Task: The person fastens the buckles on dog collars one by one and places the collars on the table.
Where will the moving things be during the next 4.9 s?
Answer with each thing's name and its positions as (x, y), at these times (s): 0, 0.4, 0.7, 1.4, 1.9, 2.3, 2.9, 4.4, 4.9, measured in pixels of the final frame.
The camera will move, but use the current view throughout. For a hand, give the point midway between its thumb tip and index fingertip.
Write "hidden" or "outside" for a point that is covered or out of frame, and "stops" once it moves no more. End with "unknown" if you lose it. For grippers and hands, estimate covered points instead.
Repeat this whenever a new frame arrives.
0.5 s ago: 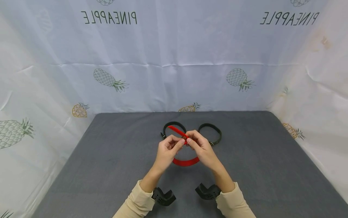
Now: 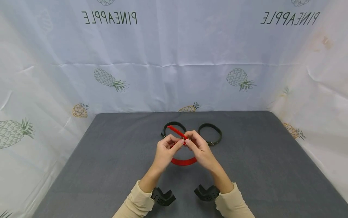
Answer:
red dog collar: (184, 151) (185, 149) (185, 149) (182, 146) (181, 145) (182, 146) (183, 146) (180, 141) (172, 136)
left hand: (183, 143) (184, 144) (185, 144) (185, 144) (184, 144) (184, 145) (183, 145) (174, 137) (152, 130)
right hand: (185, 141) (186, 142) (190, 139) (190, 141) (191, 143) (188, 142) (189, 146) (194, 142) (185, 139)

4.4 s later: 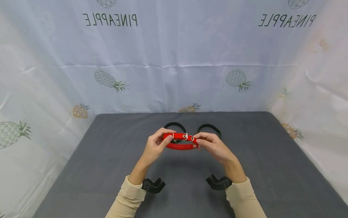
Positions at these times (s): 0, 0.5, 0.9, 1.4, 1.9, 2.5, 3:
red dog collar: (180, 141) (171, 136) (162, 133) (151, 130) (145, 131) (144, 132) (142, 133)
left hand: (174, 137) (152, 130) (134, 130) (126, 141) (122, 143) stops
right hand: (194, 142) (185, 139) (172, 139) (157, 139) (149, 139) (144, 140) (142, 141)

